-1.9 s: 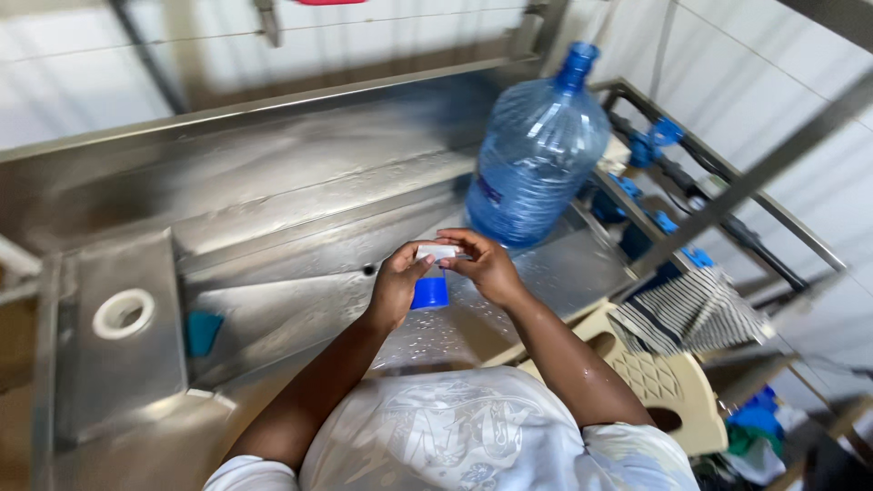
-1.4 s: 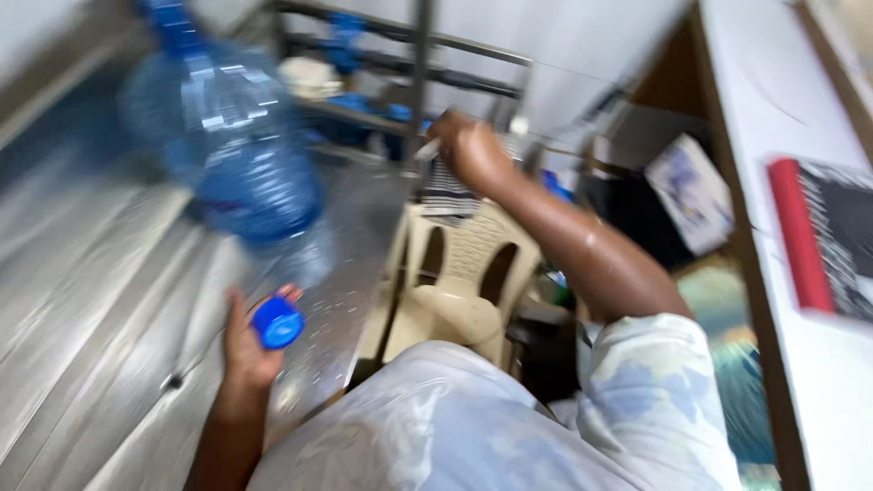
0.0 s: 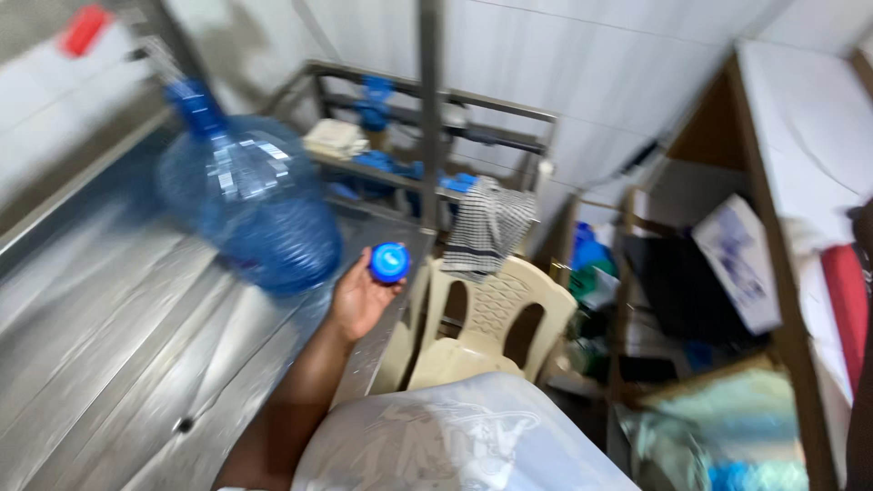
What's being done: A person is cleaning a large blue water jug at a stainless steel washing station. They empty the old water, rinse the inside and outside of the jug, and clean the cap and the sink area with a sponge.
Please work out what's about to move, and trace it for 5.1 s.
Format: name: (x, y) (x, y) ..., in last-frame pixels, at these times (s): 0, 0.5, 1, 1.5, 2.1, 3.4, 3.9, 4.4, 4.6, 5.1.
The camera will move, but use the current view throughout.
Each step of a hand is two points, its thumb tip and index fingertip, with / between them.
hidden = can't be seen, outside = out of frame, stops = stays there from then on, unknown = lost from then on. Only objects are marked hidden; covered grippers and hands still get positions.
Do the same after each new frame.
blue plastic jug cap: (390, 263) (276, 331) (109, 480) (228, 391) (13, 381) outside (78, 388) (98, 403) (93, 399) (83, 396)
left hand: (371, 250)/(396, 252) (258, 332)/(274, 297) (123, 480)/(114, 438) (233, 407)/(212, 374) outside outside (30, 356)/(24, 354) (28, 389)/(75, 377) (58, 363)/(87, 364) (38, 363)/(96, 352)
right hand: (786, 211)/(794, 178) (304, 322)/(288, 300) (112, 485)/(106, 481) (253, 357)/(240, 357) (36, 325)/(5, 329) outside (56, 354)/(46, 366) (65, 408)/(66, 415) (58, 412)/(43, 417) (113, 417)/(52, 397)

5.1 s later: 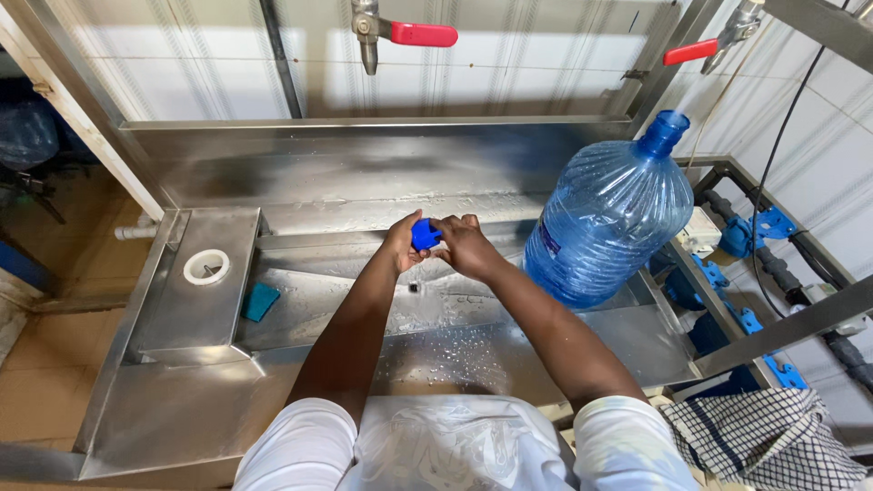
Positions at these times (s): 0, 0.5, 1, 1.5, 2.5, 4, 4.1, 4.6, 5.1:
blue plastic jug cap: (424, 235) (440, 236) (446, 249) (462, 246) hidden (560, 283) (579, 278) (560, 295) (607, 270)
black and white checkered towel: (757, 439) (757, 439) (757, 439) (814, 423) (625, 329) (576, 274) (598, 266) (556, 288) (645, 281)
left hand: (429, 199)/(446, 219) (459, 218)/(448, 233) (464, 233)/(455, 240) (467, 220)/(448, 234) (601, 277)/(613, 287) (549, 306)/(568, 255) (560, 325)/(575, 267) (523, 285)/(536, 266) (564, 331)/(594, 293)
right hand: (423, 260)/(419, 222) (447, 227)/(448, 220) (531, 307)/(528, 281) (842, 441)/(844, 444) (571, 310)/(603, 284) (577, 282)/(567, 276) (594, 282)/(592, 265) (542, 284)/(547, 276) (678, 291)/(667, 257)

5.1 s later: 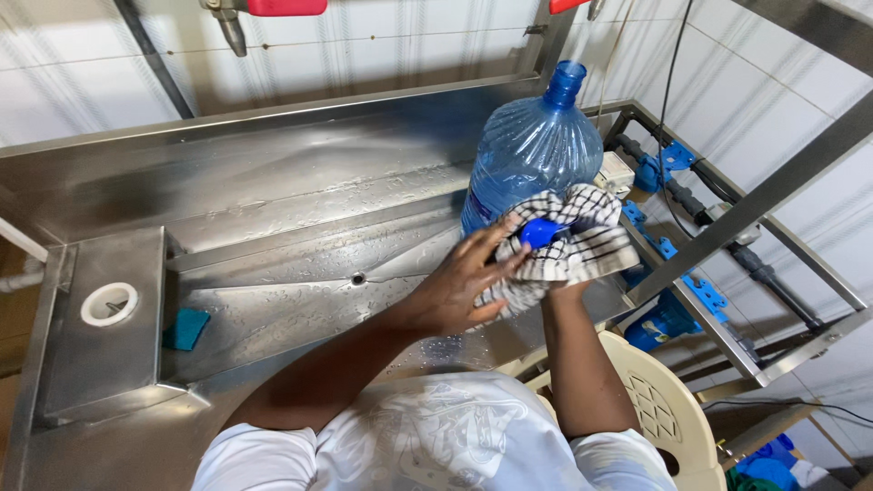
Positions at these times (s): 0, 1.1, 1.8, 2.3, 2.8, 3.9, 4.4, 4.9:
blue plastic jug cap: (539, 233) (489, 250) (462, 246) (494, 254) (543, 262) (265, 354) (154, 373) (119, 364)
black and white checkered towel: (566, 245) (541, 258) (483, 304) (737, 355) hidden hidden hidden hidden
left hand: (506, 302)/(528, 260) (484, 271)/(484, 245) (456, 251)/(471, 224) (486, 226)/(519, 256) (541, 237)/(574, 270) (229, 345)/(260, 334) (125, 369)/(164, 357) (71, 362)/(118, 343)
right hand: (605, 242)/(591, 212) (487, 271)/(493, 263) (491, 287)/(504, 265) outside unknown

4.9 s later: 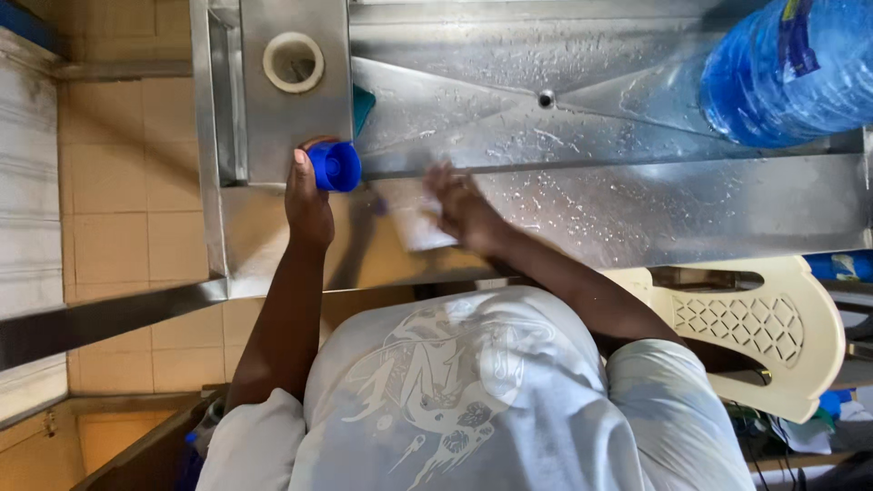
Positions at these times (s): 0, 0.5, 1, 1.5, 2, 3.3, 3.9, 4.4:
blue plastic jug cap: (334, 166) (328, 176) (397, 151) (441, 145) (368, 214) (317, 118) (310, 124) (429, 116)
teal sponge: (362, 108) (362, 108) (362, 108) (362, 108) (362, 108) (501, 73) (408, 164) (546, 161)
left hand: (293, 155)/(329, 139) (279, 154)/(315, 138) (354, 130)/(386, 128) (404, 132)/(424, 121) (325, 210)/(347, 190) (267, 95)/(309, 77) (258, 104)/(302, 81) (381, 90)/(424, 78)
right hand: (430, 226)/(424, 175) (561, 176)/(583, 134) (660, 189)/(691, 148) (660, 116)/(648, 106) (504, 79)/(492, 85) (480, 89)/(481, 84) (401, 187)/(390, 193) (525, 183)/(515, 171)

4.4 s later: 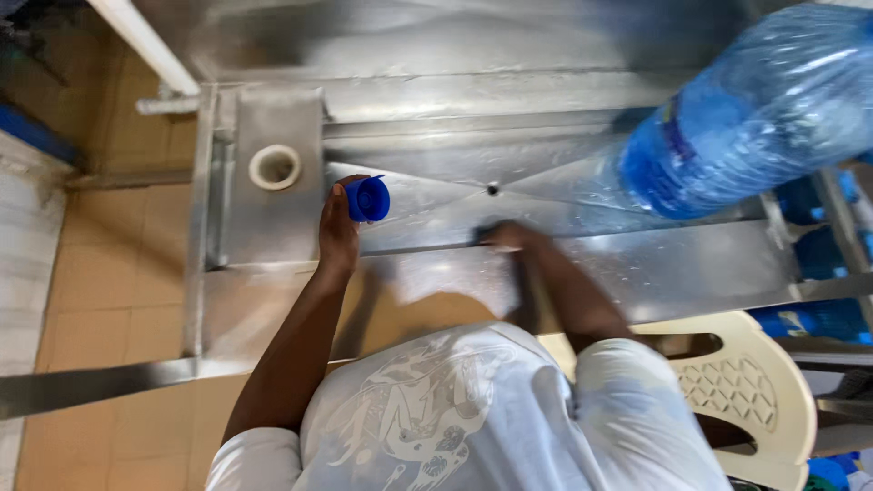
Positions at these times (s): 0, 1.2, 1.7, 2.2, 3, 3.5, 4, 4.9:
blue plastic jug cap: (367, 199) (472, 183) (303, 206) (168, 258) (591, 184) outside outside outside
teal sponge: (484, 236) (547, 174) (446, 168) (399, 197) (320, 246) stops
large blue water jug: (750, 120) (750, 120) (750, 120) (750, 120) (750, 120) (750, 115) (713, 121) (739, 107)
left hand: (326, 180)/(363, 172) (434, 163)/(450, 156) (269, 196)/(290, 183) (195, 245)/(149, 241) (573, 208)/(562, 143) (827, 114)/(800, 32) unknown
right hand: (466, 254)/(460, 246) (538, 187)/(533, 173) (413, 206)/(427, 162) (291, 215)/(293, 227) (551, 190)/(540, 132) outside outside outside

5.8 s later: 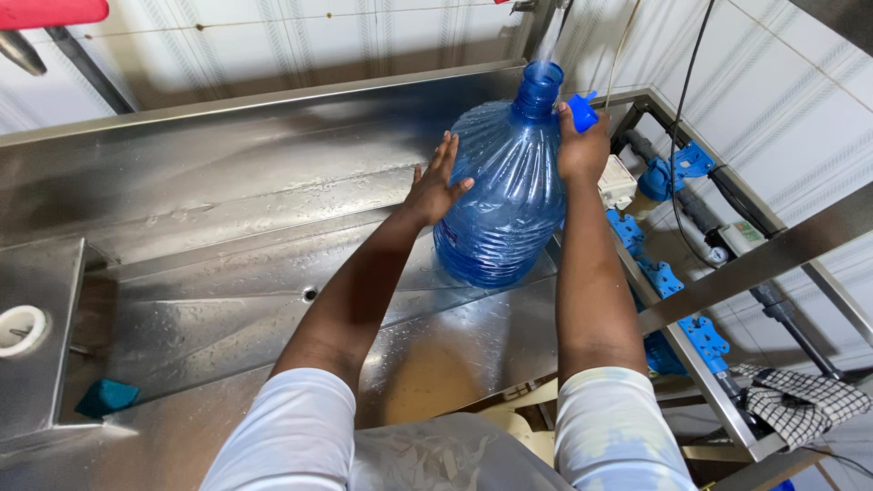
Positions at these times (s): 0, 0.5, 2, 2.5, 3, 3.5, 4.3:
blue plastic jug cap: (582, 113) (560, 118) (585, 144) (548, 296) (538, 293) stops
left hand: (488, 175)/(466, 125) (486, 180)/(467, 131) (516, 207)/(464, 113) (515, 207)/(468, 113) (530, 211)/(469, 116) (518, 201)/(462, 110) (467, 119)/(447, 95)
right hand: (559, 89)/(591, 107) (563, 97)/(594, 118) (583, 129)/(608, 143) (525, 303)/(568, 281) (558, 82)/(558, 84) (551, 87)/(548, 100) (534, 115)/(570, 117)

